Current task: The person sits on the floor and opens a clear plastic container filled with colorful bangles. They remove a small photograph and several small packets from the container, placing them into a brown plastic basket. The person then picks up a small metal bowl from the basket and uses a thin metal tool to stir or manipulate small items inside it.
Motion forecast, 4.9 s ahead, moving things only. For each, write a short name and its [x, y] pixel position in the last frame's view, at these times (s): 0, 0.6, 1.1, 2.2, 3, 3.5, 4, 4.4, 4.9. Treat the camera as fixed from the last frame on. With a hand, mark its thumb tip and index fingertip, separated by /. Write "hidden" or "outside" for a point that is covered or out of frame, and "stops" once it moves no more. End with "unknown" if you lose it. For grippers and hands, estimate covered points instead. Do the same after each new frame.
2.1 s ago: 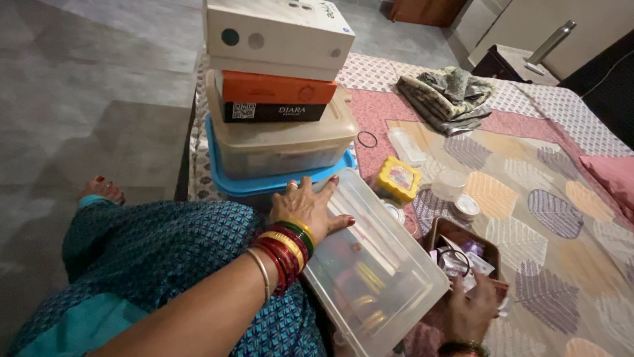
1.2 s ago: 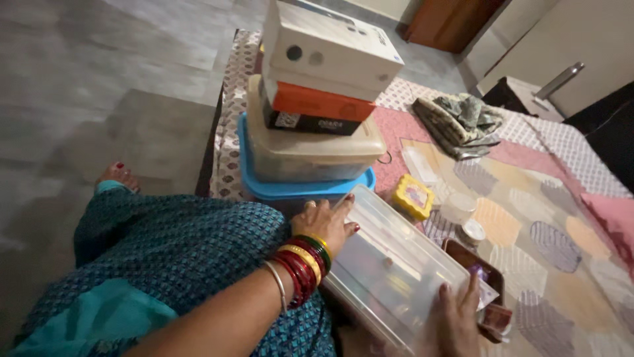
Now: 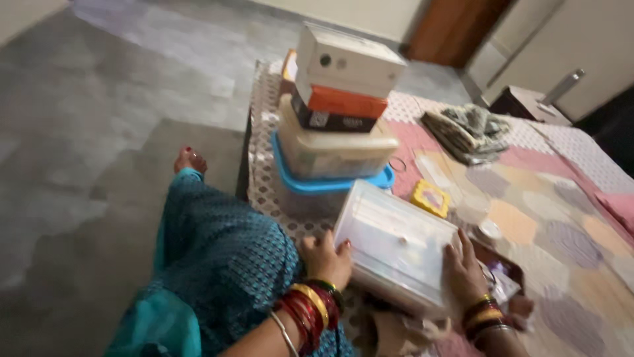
clear plastic bangle box with hinged lid: [398, 250] [420, 276] [420, 275] [431, 297] [425, 297] [421, 295] [416, 298] stops
beige cloth: [404, 332] [404, 332] [404, 332] [404, 332] [404, 332] outside [488, 321] [415, 301] [424, 305]
small purple-white packet: hidden hidden hidden hidden hidden outside [439, 352] [427, 325] [408, 279]
left hand: [348, 243]/[330, 232] [368, 283]/[347, 255] [362, 301]/[343, 301] [386, 310]/[389, 318] [413, 220]/[409, 188] [412, 219]/[407, 199] [476, 263]/[477, 253] [403, 231]/[408, 215] [415, 285]/[410, 250]
right hand: [450, 249]/[459, 233] [486, 279]/[500, 262] [454, 351]/[448, 338] [499, 344]/[491, 341] outside/[505, 344] outside [458, 300]/[465, 269] [406, 257]/[402, 227] [435, 286]/[430, 263]

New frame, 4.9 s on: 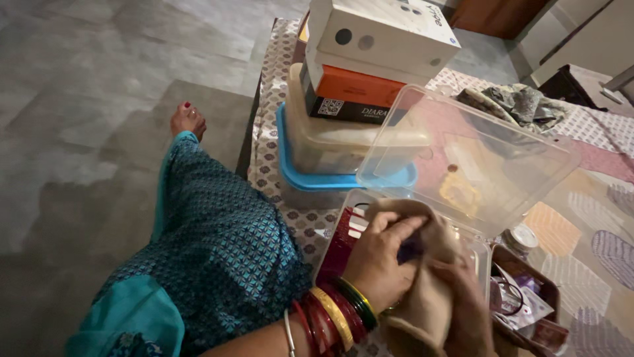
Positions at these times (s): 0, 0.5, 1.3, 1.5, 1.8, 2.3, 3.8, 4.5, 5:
beige cloth: [426, 278] [516, 280] [502, 309] [499, 316] stops
small purple-white packet: [409, 250] [430, 284] [465, 271] [555, 254] [522, 247] hidden hidden hidden hidden
flat white and red packets: [359, 224] [359, 224] [359, 224] [359, 224] [403, 230] [384, 231] hidden hidden hidden
bunch of dark green bangles: hidden hidden hidden hidden [390, 246] hidden [375, 226] [374, 223] [365, 210]
left hand: [417, 258]/[417, 217] [406, 253]/[403, 244] [411, 237]/[407, 227] [370, 217]/[367, 210] [358, 226]/[363, 221] [345, 278]/[353, 266] [352, 291]/[348, 285] stops
right hand: [439, 262]/[438, 237] [492, 294]/[495, 271] [485, 286]/[479, 271] [543, 261]/[558, 259] [498, 259]/[516, 245] [388, 242]/[387, 215] [370, 241]/[383, 210] [370, 233]/[382, 220] [361, 219]/[372, 209]

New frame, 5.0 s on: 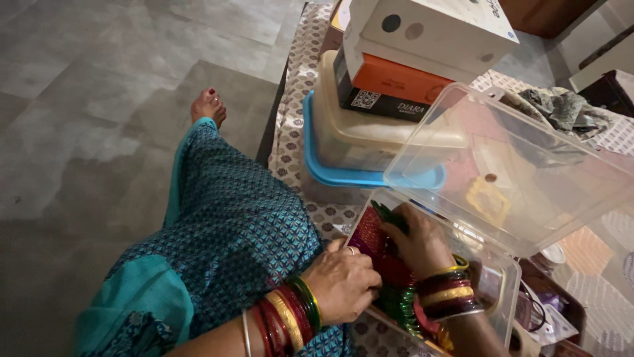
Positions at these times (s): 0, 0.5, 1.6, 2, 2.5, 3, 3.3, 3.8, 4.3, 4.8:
bunch of dark green bangles: [390, 216] [386, 216] [426, 224] [395, 224] [398, 232] [446, 221] [443, 257] [437, 261] [432, 265] [425, 262]
amber patterned bangles: hidden hidden hidden [423, 251] [423, 250] [464, 253] [486, 266] [487, 267] [457, 245] [436, 238]
left hand: [371, 297]/[371, 292] [367, 290]/[375, 288] [408, 252]/[399, 226] [402, 217]/[398, 184] [411, 249]/[414, 209] [426, 225]/[465, 215] [439, 247]/[463, 246] [440, 262]/[454, 264] [423, 270]/[425, 255] [415, 266]/[430, 248]
right hand: [384, 225]/[396, 215] [383, 231]/[390, 209] [437, 232]/[434, 216] [448, 238]/[439, 220] [437, 262]/[435, 245] [486, 275]/[482, 259] [507, 290]/[501, 273] [506, 292]/[501, 274] [476, 271]/[474, 254] [450, 258]/[451, 238]

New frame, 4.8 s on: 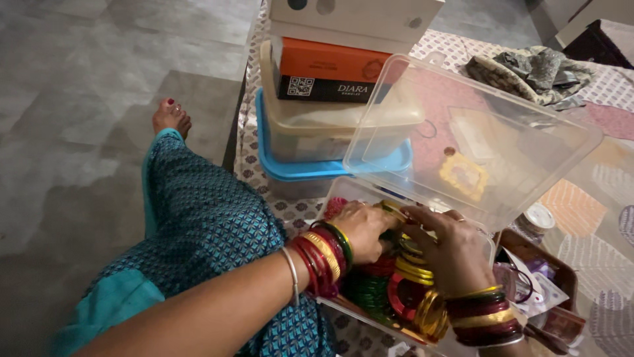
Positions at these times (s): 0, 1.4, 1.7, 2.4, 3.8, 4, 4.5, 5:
bunch of dark green bangles: [389, 238] [384, 237] [381, 236] [379, 228] [374, 234] stops
amber patterned bangles: [396, 211] [388, 214] [380, 212] [372, 211] [368, 221] stops
bunch of gold bangles: [432, 313] [432, 313] [432, 313] [432, 313] [432, 313] [432, 313] [429, 310] [418, 318]
left hand: [381, 243]/[396, 223] [370, 214]/[385, 201] [368, 223]/[377, 199] [364, 222]/[375, 197] [360, 269]/[369, 242] [360, 271]/[366, 243] [356, 266]/[362, 245] [355, 271]/[358, 252]
right hand: [411, 230]/[411, 210] [401, 228]/[398, 203] [395, 226]/[392, 208] [380, 248]/[374, 227] [401, 237]/[383, 208] [442, 255]/[432, 238] [453, 316]/[416, 293] [434, 311]/[409, 282]

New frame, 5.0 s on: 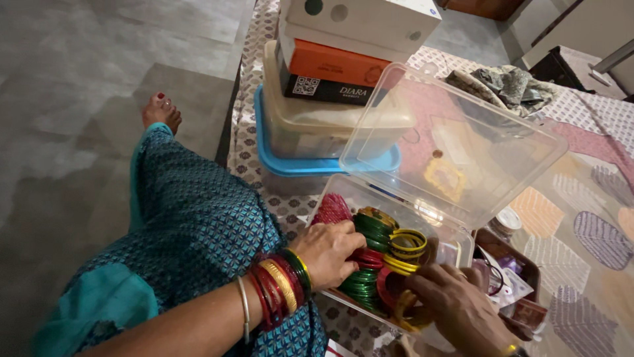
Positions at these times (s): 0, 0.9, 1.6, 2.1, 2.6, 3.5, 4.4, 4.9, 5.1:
bunch of yellow bangles: [405, 252] [402, 255] [408, 251] [408, 254] [407, 253] [397, 254] [404, 246] [395, 254] [418, 245]
dark purple beaded bangles: hidden hidden [405, 238] [395, 243] [359, 229] [376, 209] [376, 239] [363, 240] [355, 226]
left hand: [355, 265]/[358, 248] [354, 265]/[357, 250] [386, 250]/[384, 227] [383, 241]/[380, 232] [373, 234]/[366, 226] [367, 217]/[358, 209] [382, 242]/[384, 247] [379, 251]/[385, 253] [372, 242]/[372, 241]
right hand: [424, 305]/[402, 278] [419, 262]/[414, 241] [439, 257]/[426, 252] [444, 256]/[433, 243] [449, 252]/[446, 240] [403, 264]/[398, 254] [418, 258]/[410, 251] [412, 273]/[403, 262] [444, 256]/[437, 247]

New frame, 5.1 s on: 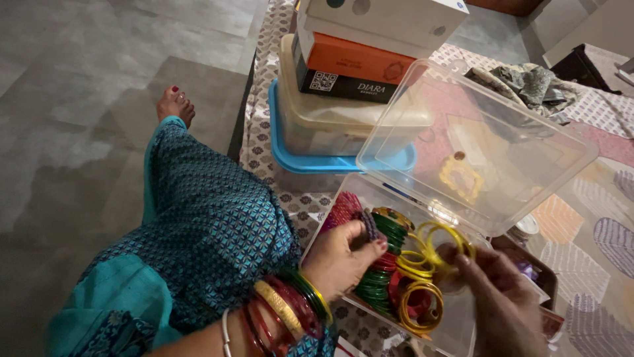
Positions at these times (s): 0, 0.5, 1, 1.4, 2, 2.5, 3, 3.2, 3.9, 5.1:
bunch of yellow bangles: [434, 250] [413, 257] [410, 256] [410, 258] [410, 259] [414, 253] [409, 258] [413, 263] [413, 261] [406, 261]
dark purple beaded bangles: [368, 227] [357, 233] stops
left hand: [384, 244]/[384, 243] [373, 254]/[362, 252] [371, 257]/[360, 253] [371, 257]/[362, 251] [370, 258]/[361, 252] [370, 257]/[362, 251] [371, 255]/[361, 251] [371, 256]/[361, 252] stops
right hand: [459, 262]/[451, 251] [425, 265]/[417, 255] [416, 273]/[405, 262] [414, 277]/[407, 252] [408, 282]/[405, 256] [421, 272]/[416, 251] [423, 274]/[409, 264] [427, 260]/[411, 248] [426, 261]/[411, 249] [408, 282]/[407, 263]

